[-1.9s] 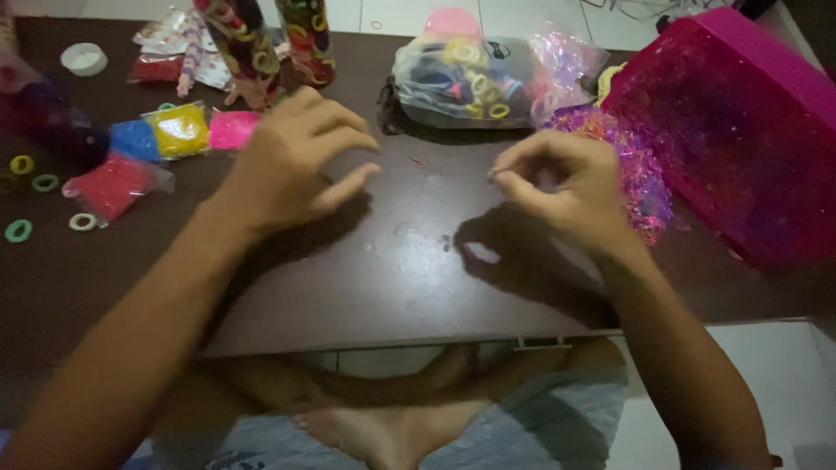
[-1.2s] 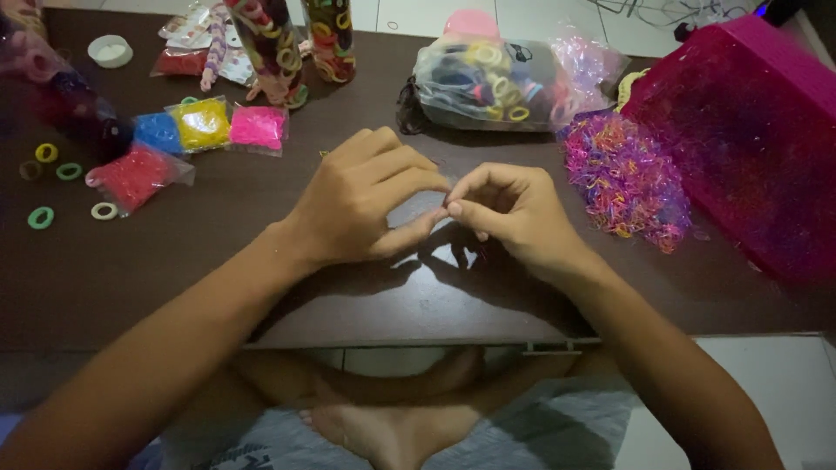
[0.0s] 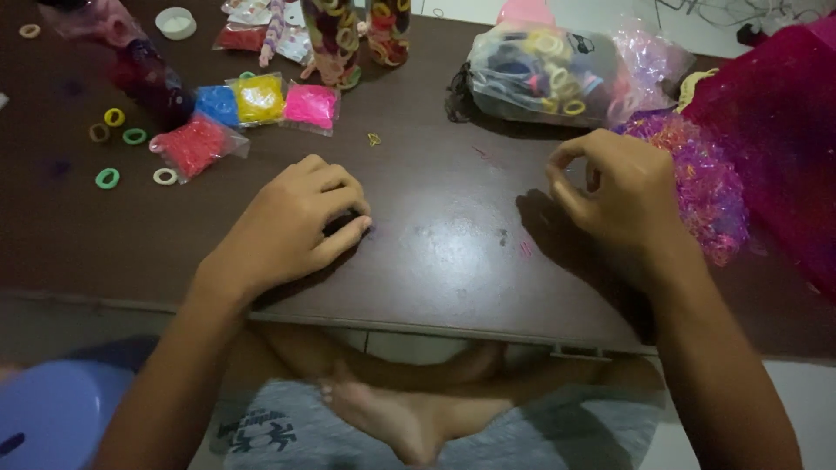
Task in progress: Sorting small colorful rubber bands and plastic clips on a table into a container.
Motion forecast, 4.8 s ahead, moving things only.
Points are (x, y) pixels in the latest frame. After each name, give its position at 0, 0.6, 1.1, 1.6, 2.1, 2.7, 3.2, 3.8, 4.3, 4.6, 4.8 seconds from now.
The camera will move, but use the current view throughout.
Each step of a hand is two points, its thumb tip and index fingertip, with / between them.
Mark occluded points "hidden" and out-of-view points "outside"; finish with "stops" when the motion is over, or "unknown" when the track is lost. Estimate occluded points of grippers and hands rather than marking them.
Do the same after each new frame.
small pink rubber band: hidden hidden hidden hidden hidden hidden (638, 183) (584, 208) (529, 238) (520, 257) (532, 239)
left hand: (367, 222)/(361, 221) (372, 222)/(368, 217) (366, 219)/(366, 207) (557, 458)/(536, 449) (521, 418)/(510, 414) (513, 393)/(494, 393) (503, 392)/(489, 390) (517, 403)/(494, 396) (519, 402)/(502, 399) (527, 411)/(509, 403) (527, 410)/(510, 401)
right hand: (553, 162)/(556, 165) (617, 134)/(620, 142) (678, 192)/(658, 176) (677, 205)/(654, 198) (690, 198)/(674, 195) (639, 181)/(650, 166) (647, 177)/(655, 173) (595, 197)/(603, 193) (537, 233)/(528, 224) (514, 261)/(508, 239) (527, 250)/(526, 242)

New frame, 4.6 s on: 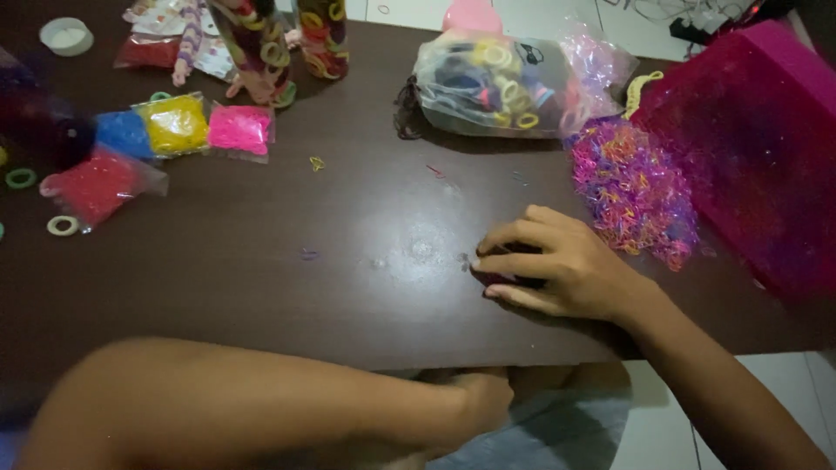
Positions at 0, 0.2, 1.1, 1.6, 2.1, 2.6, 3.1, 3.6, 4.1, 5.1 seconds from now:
small pink rubber band: (483, 275) (494, 255) (505, 260) stops
small yellow rubber band: hidden hidden hidden hidden hidden hidden (574, 128) (528, 151) (463, 150) (320, 161)
left hand: (501, 419)/(482, 411) (501, 417)/(484, 410) (482, 408)/(473, 406) (490, 411)/(465, 407) (483, 416)/(472, 410) (482, 416)/(467, 409) (638, 429)/(602, 435) (534, 163)/(524, 142) (450, 156)/(458, 142) (305, 152)/(323, 157)
right hand: (477, 289)/(468, 267) (489, 275)/(487, 267) (571, 156)/(584, 147) (585, 145)/(585, 153) (598, 133)/(597, 142) (609, 131)/(612, 157) (573, 134)/(574, 134) (517, 156)/(520, 154) (514, 156)/(512, 140) (575, 113)/(583, 115)

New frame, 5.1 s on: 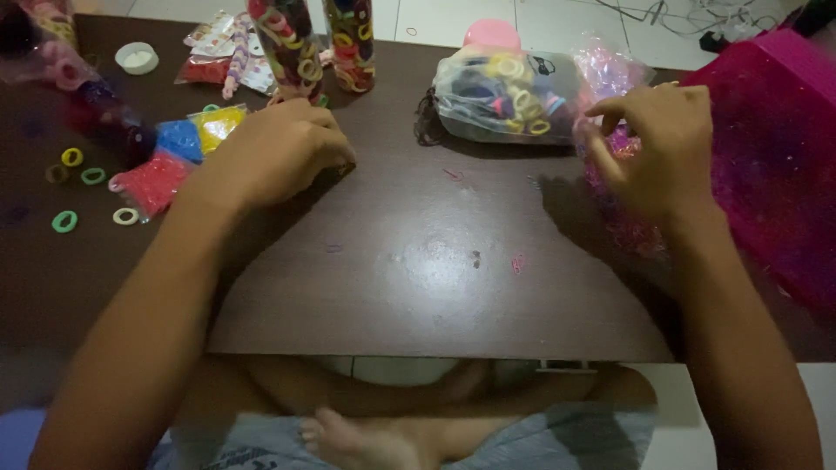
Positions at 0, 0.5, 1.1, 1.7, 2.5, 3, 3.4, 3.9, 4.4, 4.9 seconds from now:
small red rubber band: hidden hidden hidden hidden hidden (582, 205) (584, 206) (482, 179) (449, 173) (443, 173)
left hand: (334, 159)/(350, 164) (353, 176)/(352, 164) (361, 167)/(364, 140) (364, 171)/(365, 141) (361, 166)/(364, 140) (363, 167)/(362, 141) (369, 165)/(376, 127) (380, 165)/(381, 135) stops
right hand: (584, 123)/(592, 125) (625, 169)/(608, 173) (627, 189)/(608, 203) (613, 202)/(622, 215) (600, 195)/(587, 190) (590, 216)/(584, 208) (587, 215)/(590, 216) (490, 192)/(481, 177) (469, 180)/(454, 173) (466, 179)/(446, 169)

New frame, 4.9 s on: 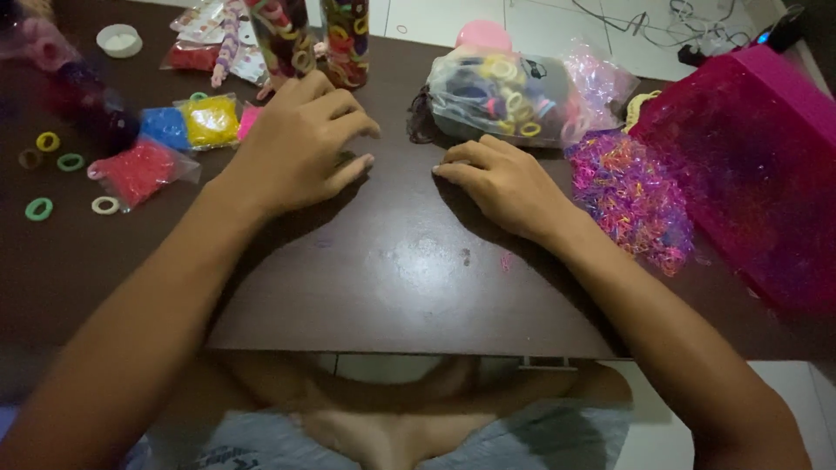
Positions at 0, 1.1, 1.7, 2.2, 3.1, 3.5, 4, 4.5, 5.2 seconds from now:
left hand: (370, 160)/(372, 131) (339, 176)/(346, 158) (356, 243)/(358, 232) (339, 254)/(341, 244) (484, 424)/(473, 422) (495, 420)/(513, 417) (478, 443)/(489, 427) (482, 439)/(496, 422) (468, 450)/(490, 425)
right hand: (458, 177)/(438, 167) (453, 170)/(452, 167) (588, 141)/(573, 133) (586, 214)/(559, 199) (603, 138)/(599, 133) (612, 153)/(609, 141) (579, 152)/(574, 152) (571, 148)/(581, 160) (559, 187)/(551, 179)

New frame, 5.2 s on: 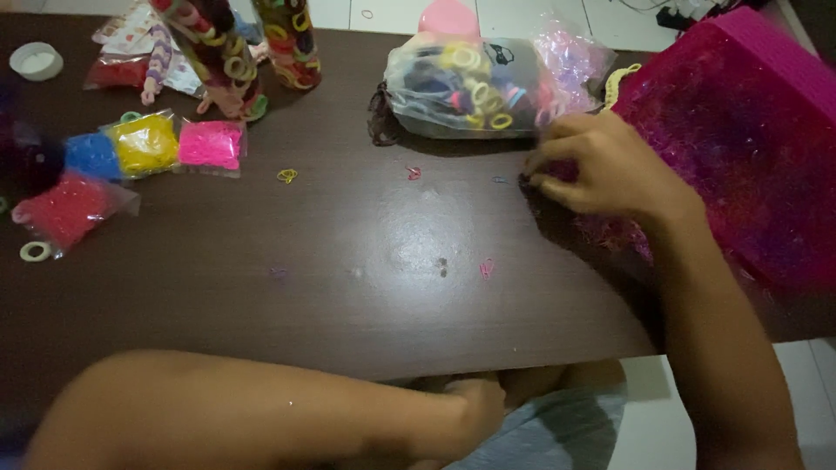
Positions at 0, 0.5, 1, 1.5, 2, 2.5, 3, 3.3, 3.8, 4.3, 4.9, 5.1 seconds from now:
small blue rubber band: (525, 179) (496, 180) stops
small purple rubber band: hidden hidden hidden hidden hidden hidden (531, 148) (519, 175) (510, 194) (278, 233) (280, 260) (280, 270)
left hand: (466, 454)/(487, 425) (473, 439)/(476, 417) (472, 433)/(465, 420) (466, 441)/(468, 421) (473, 436)/(468, 420) (469, 430)/(466, 418) (492, 432)/(471, 429) (638, 347)/(602, 397) (515, 195)/(500, 195) (273, 227)/(268, 227) (269, 257)/(279, 254) (273, 306)/(296, 254)
right hand: (536, 181)/(527, 173) (503, 179)/(510, 176) (584, 129)/(589, 123) (561, 138)/(547, 111) (549, 145)/(557, 141) (565, 153)/(560, 155) (534, 161)/(536, 157) (518, 176)/(532, 152) (504, 206)/(517, 170) (528, 154)/(537, 142) (536, 142)/(545, 137) (539, 140)/(547, 137)

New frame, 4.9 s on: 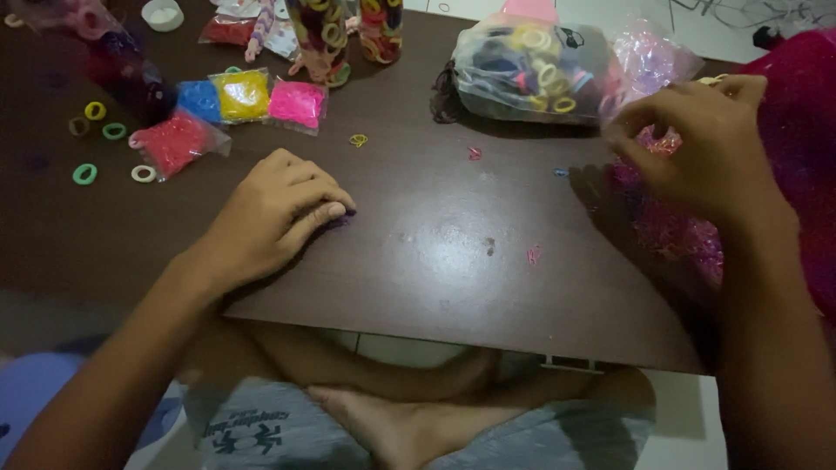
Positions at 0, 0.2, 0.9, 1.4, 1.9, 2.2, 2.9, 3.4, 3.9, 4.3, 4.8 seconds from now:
left hand: (344, 209)/(351, 209) (341, 253)/(367, 211) (409, 265)/(414, 250) (489, 425)/(474, 425) (465, 412)/(445, 408) (464, 412)/(444, 408) (460, 414)/(438, 411) (456, 411)/(433, 408) (448, 413)/(431, 401) (451, 417)/(435, 405) (459, 402)/(438, 398)
right hand: (612, 140)/(623, 134) (615, 138)/(625, 135) (670, 140)/(665, 133) (650, 147)/(640, 139) (653, 154)/(649, 148) (633, 178)/(631, 172) (646, 152)/(637, 152) (638, 181)/(635, 181) (619, 193)/(611, 181) (620, 189)/(620, 189) (638, 151)/(640, 151)

